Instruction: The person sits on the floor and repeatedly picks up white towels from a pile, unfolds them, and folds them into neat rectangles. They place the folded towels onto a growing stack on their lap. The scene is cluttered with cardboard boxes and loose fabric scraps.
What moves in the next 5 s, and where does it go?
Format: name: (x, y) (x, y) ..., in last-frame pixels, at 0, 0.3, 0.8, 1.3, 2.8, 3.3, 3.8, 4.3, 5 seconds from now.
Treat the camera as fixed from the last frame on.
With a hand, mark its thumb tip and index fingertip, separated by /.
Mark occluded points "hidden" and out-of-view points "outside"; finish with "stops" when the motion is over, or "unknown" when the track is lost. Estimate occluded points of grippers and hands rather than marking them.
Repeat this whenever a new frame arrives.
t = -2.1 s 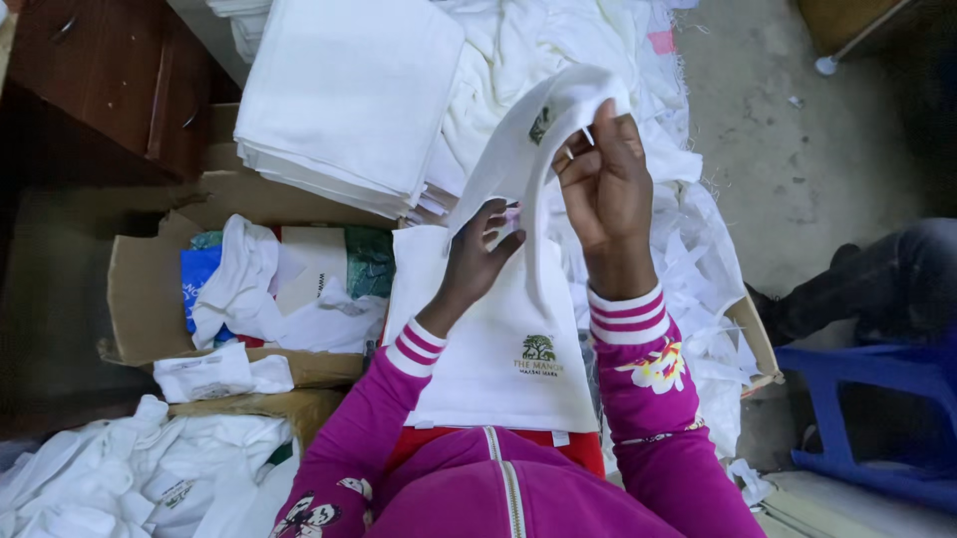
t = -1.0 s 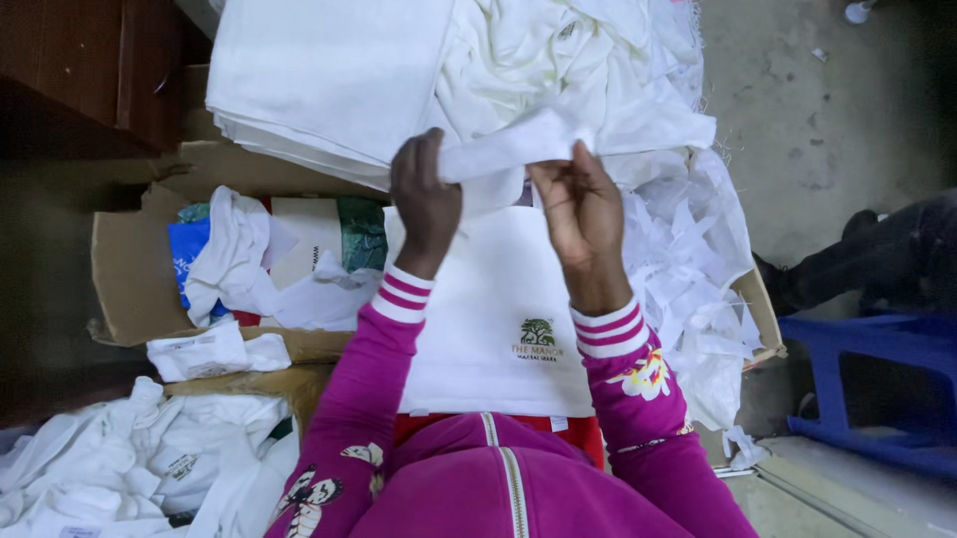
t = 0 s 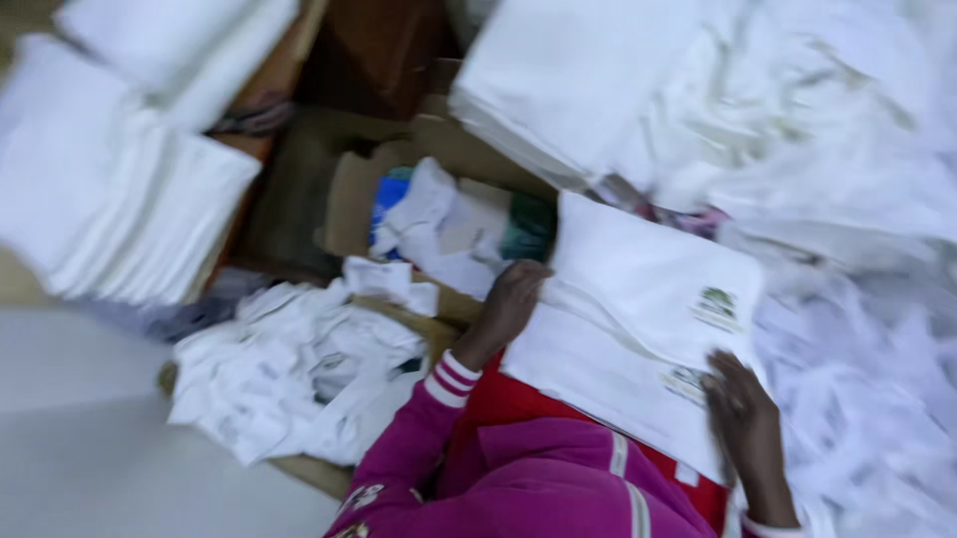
stack of folded white towels: (112, 187) (112, 187) (112, 187) (94, 159) (114, 145) (99, 144) (84, 134) (29, 95) (90, 153)
left hand: (536, 294)/(555, 280) (341, 222)/(349, 224) (257, 211)/(260, 176) (209, 213)/(230, 171) (247, 235)/(190, 228) (211, 220)/(193, 197) (197, 206)/(96, 138) (75, 142)/outside (229, 204)/(211, 195)
right hand: (708, 392)/(712, 368) (729, 379)/(728, 369) stops

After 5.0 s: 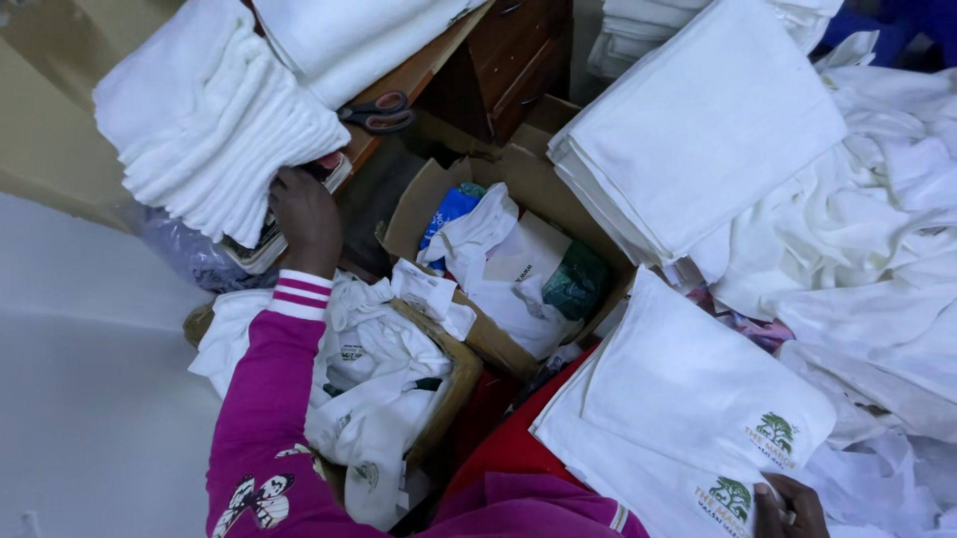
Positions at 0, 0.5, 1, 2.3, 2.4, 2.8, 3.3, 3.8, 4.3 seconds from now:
small white towel with tree logo: (710, 374) (707, 378) (685, 369) (692, 378) (690, 378) (696, 380) (686, 388) (670, 411) (676, 428)
left hand: (311, 193)/(297, 180) (303, 190)/(288, 197) (551, 304)/(554, 300) (743, 514)/(738, 510) (742, 515)/(741, 507) (708, 512)/(725, 476) (562, 398)/(593, 392) (517, 429)/(558, 427) (541, 464)/(554, 466)
right hand: (764, 496)/(769, 486) (767, 492)/(775, 484) (776, 453)/(775, 448) (762, 534)/(776, 522) (760, 534)/(774, 522) (759, 520)/(791, 504) outside/(776, 519) outside outside

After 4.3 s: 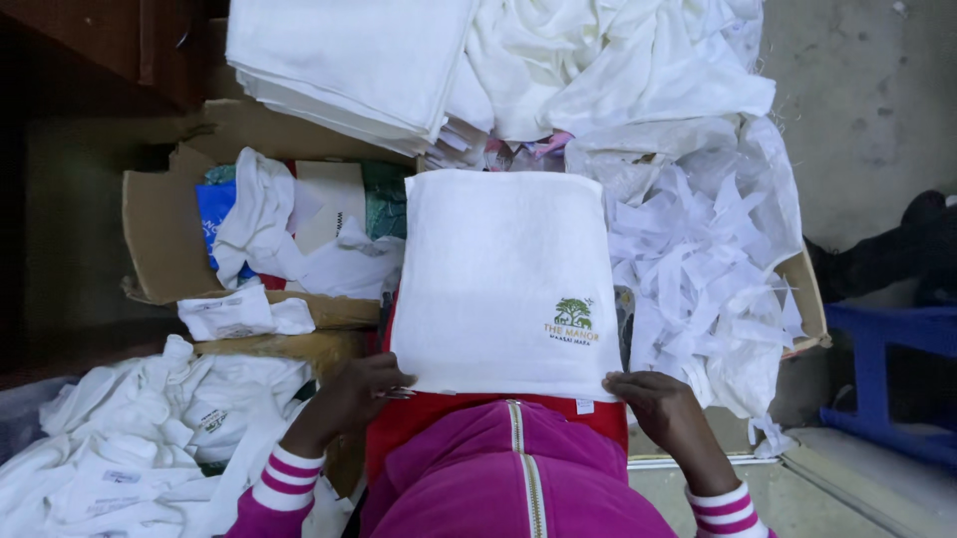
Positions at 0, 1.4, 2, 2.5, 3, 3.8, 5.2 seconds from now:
small white towel with tree logo: (353, 266) (353, 266) (353, 266) (323, 184) (367, 227) (507, 234) (511, 283)
left hand: (405, 404)/(416, 398) outside (349, 233)/(326, 212) (290, 150)/(298, 122) (329, 224)/(329, 212) (383, 216)/(394, 192) (402, 394)/(424, 374)
right hand: (616, 409)/(608, 395) (554, 322)/(550, 306) unknown

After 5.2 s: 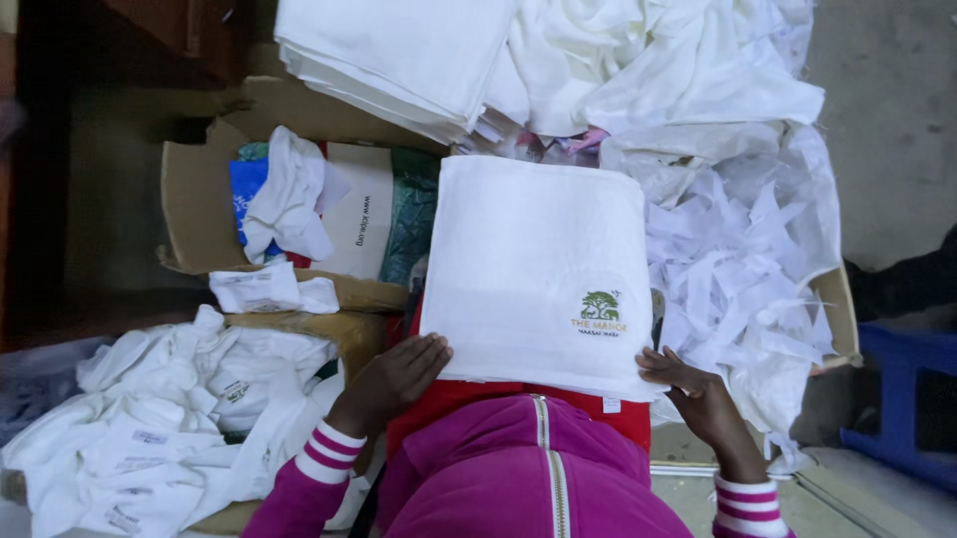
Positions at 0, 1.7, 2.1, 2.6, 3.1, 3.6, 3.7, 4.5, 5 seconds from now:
small white towel with tree logo: (538, 276) (476, 383) stops
larger white hand towel with logo: (287, 197) (272, 153) (459, 240) (413, 254) (463, 90) (521, 270) (519, 238) (514, 176) (496, 70)
left hand: (427, 378)/(451, 360) (276, 152)/(273, 141) (528, 331)/(544, 321) (385, 276)/(384, 273) (164, 233)/(187, 213) (366, 367)/(373, 360) (314, 267)/(320, 272) (285, 212)/(290, 203) (39, 98)/(44, 99)
right hand: (656, 397)/(643, 381) (578, 307)/(572, 295) (516, 296)/(504, 265) (460, 171)/(446, 159) (697, 50)/(682, 45) (692, 338)/(670, 306) (733, 256)/(714, 219) (781, 199)/(755, 168) outside

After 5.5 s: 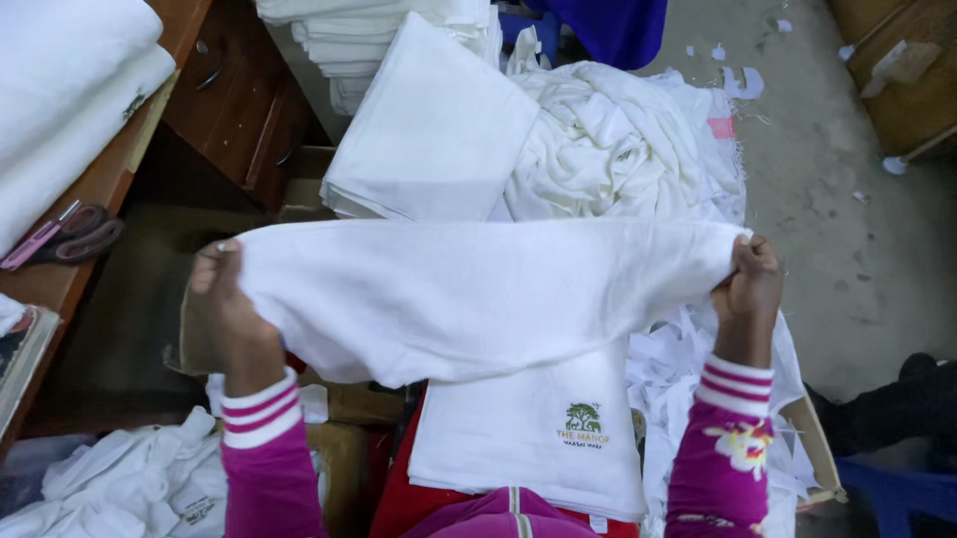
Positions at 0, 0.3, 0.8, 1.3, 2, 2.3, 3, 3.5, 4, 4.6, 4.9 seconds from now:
larger white hand towel with logo: (486, 291) (509, 317) (512, 322) (527, 339) (591, 259) (560, 309) (561, 277) (529, 379) (529, 396) (532, 401) (524, 396)
left hand: (240, 250)/(231, 258) (528, 362)/(520, 354) (531, 397)/(545, 371) (471, 309)/(492, 311) (387, 240)/(414, 244) (410, 333)/(410, 326) (400, 328)/(415, 315) (426, 493)/(431, 487) (428, 399)/(431, 404) (454, 359)/(450, 358) (452, 353)/(449, 356)
right hand: (744, 246)/(745, 249) (565, 359)/(563, 360) (540, 395)/(547, 376) (547, 417)/(528, 403) (815, 241)/(847, 243) (726, 304)/(725, 289) (769, 323)/(752, 311) (657, 482)/(639, 487) (654, 429)/(640, 432) (614, 371)/(608, 372) (605, 364)/(610, 362)

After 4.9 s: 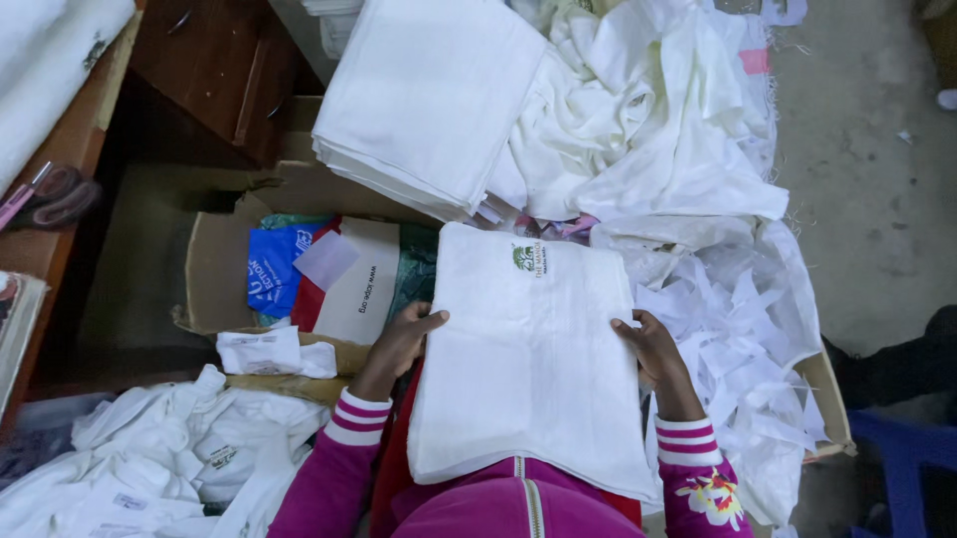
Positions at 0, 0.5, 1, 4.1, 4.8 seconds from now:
larger white hand towel with logo: (526, 356) (572, 230) (541, 317) outside outside
left hand: (450, 315)/(448, 317) (449, 210)/(455, 209) (450, 384)/(455, 370) outside outside
right hand: (611, 323)/(617, 319) (725, 218)/(731, 208) (638, 390)/(637, 380) unknown

